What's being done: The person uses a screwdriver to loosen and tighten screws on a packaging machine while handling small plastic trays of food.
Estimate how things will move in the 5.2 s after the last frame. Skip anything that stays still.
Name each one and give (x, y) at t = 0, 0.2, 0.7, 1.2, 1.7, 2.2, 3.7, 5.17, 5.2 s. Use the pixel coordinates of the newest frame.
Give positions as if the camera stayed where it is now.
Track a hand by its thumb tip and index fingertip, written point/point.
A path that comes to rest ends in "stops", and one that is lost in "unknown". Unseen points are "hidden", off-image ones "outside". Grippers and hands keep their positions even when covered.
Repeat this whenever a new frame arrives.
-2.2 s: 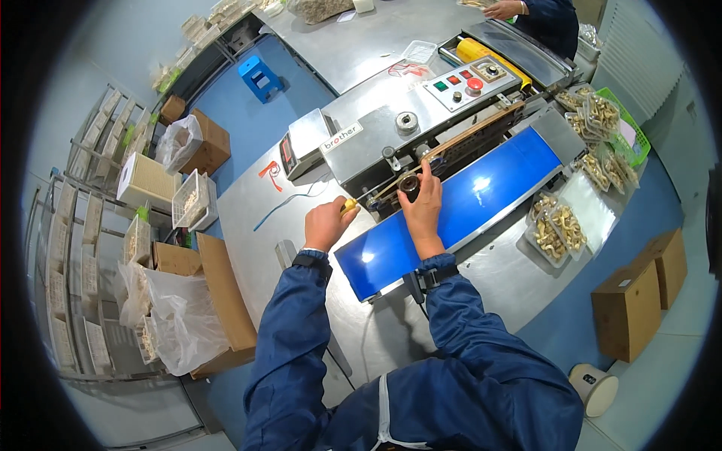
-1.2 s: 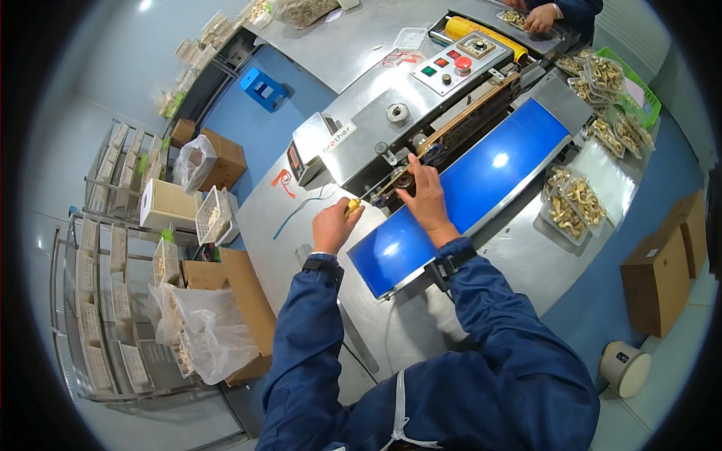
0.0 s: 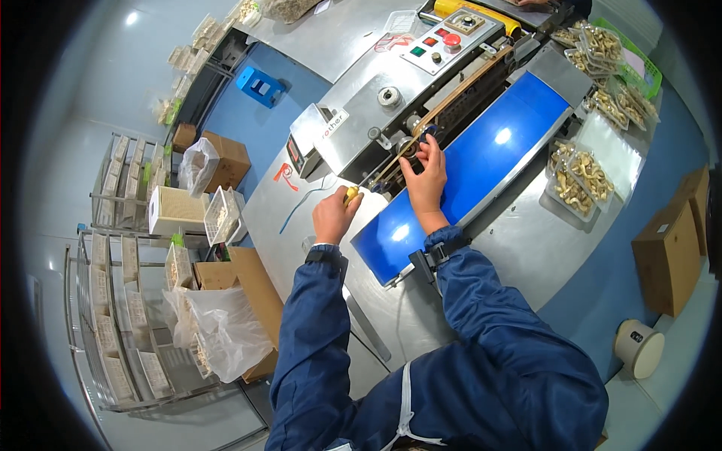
yellow and black screwdriver: (357, 189) (354, 190) (355, 190) (351, 189) (413, 290) (522, 284) (518, 258) (461, 195) (462, 195)
left hand: (361, 196)/(347, 197) (360, 196)/(346, 198) (360, 198)/(346, 200) (354, 198)/(340, 199) (415, 296)/(416, 285) (472, 263)/(466, 255) (442, 231)/(442, 225) (393, 160)/(397, 157) (393, 160)/(396, 157)
right hand: (403, 161)/(426, 136) (397, 162)/(421, 136) (401, 166)/(416, 145) (401, 160)/(415, 142) (428, 313)/(423, 281) (524, 308)/(524, 283) (535, 272)/(522, 259) (473, 209)/(464, 198) (473, 209)/(464, 198)

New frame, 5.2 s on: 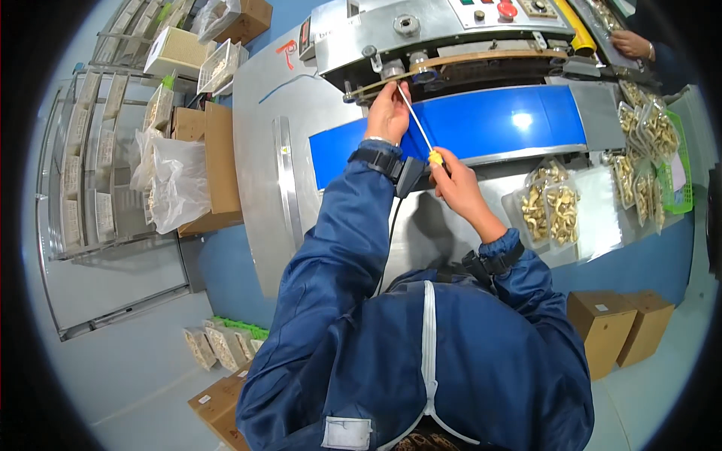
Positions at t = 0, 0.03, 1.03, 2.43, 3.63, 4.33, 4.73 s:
left hand: (389, 82)/(394, 81) (388, 82)/(394, 81) (384, 81)/(387, 80) (391, 84)/(392, 76) (394, 81)/(397, 84) (405, 89)/(416, 88) (405, 94)/(420, 94)

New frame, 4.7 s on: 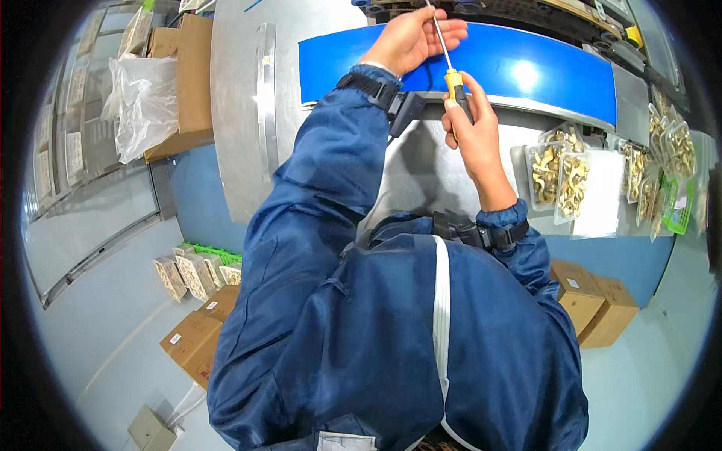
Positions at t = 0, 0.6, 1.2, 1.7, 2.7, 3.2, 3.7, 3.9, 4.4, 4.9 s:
yellow and black screwdriver: (450, 69) (442, 65) (445, 63) (448, 61) (437, 64) (439, 57) (435, 67) (430, 65) (446, 64) (443, 67)
left hand: (430, 9)/(447, 14) (438, 22)/(455, 28) (440, 27)/(456, 31) (446, 30)/(459, 33) (437, 31)/(447, 35) (437, 27)/(448, 32) (427, 33)/(438, 38) (430, 32)/(436, 40) (446, 33)/(453, 40) (444, 31)/(452, 39)
right hand: (448, 101)/(462, 73) (440, 105)/(450, 77) (458, 98)/(443, 76) (462, 101)/(458, 85) (431, 101)/(442, 81) (434, 99)/(450, 79) (428, 106)/(454, 80) (437, 98)/(449, 75) (441, 97)/(457, 73) (441, 102)/(466, 71)

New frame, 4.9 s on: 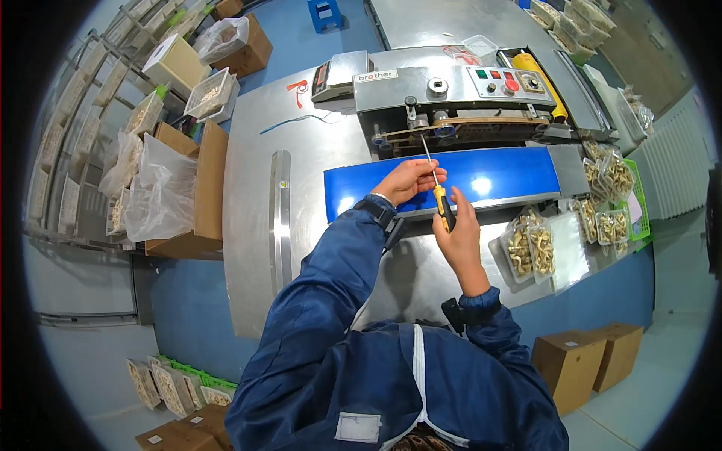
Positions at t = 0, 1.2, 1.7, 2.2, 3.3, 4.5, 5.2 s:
yellow and black screwdriver: (438, 187) (431, 183) (438, 187) (425, 266) stops
left hand: (435, 161)/(439, 166) (370, 91)/(366, 81) (372, 94)/(370, 88) (360, 141)/(355, 128) (385, 282)/(386, 275) (370, 287)/(371, 284) (294, 264)/(278, 256)
right hand: (441, 212)/(456, 187) (433, 220)/(443, 195) (436, 219)/(445, 200) (433, 281)/(438, 261) (437, 278)/(440, 261) (449, 257)/(447, 245) (452, 256)/(451, 248)

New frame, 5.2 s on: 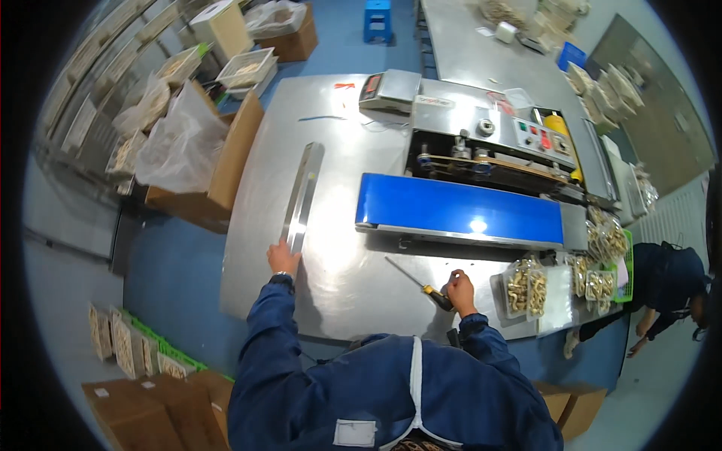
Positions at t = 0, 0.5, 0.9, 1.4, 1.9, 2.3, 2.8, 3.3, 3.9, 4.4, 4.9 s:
long steel machine cover: (302, 197) (301, 247) (292, 287) (271, 280) (402, 220) (481, 184) (488, 162) (488, 169) (488, 199) (480, 196) (487, 196)
left hand: (298, 255)/(284, 243) (290, 309)/(278, 296) (262, 341)/(255, 350) (255, 340)/(267, 343) (293, 234)/(292, 252) (384, 154)/(376, 145) (411, 147)/(399, 132) (407, 146)/(394, 132) (454, 262)/(454, 256) (420, 192)/(420, 174) (413, 167)/(404, 150)
right hand: (452, 282)/(453, 274) (454, 276)/(455, 270) (414, 262)/(413, 255) (387, 268)/(385, 264) (528, 219)/(513, 202) (568, 209)/(565, 208) (567, 177)/(565, 176) (564, 180)/(565, 179) (477, 264)/(479, 258) (543, 222)/(550, 212) (568, 209)/(572, 199)

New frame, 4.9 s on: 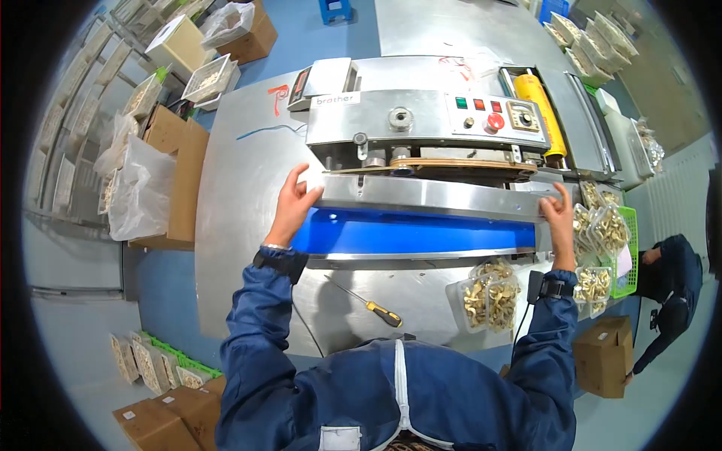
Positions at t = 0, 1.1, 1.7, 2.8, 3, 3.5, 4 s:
long steel machine cover: (432, 196) (433, 167) (429, 156) stops
left hand: (321, 187)/(313, 166) (321, 155)/(301, 142) (363, 244)/(366, 237) (387, 278)/(384, 277) (378, 277)/(380, 276) stops
right hand: (543, 202)/(550, 186) (546, 149)/(553, 143) (457, 263)/(455, 254) (503, 215)/(503, 211) (523, 171)/(525, 167) (521, 158)/(522, 152) (521, 160)/(521, 154)

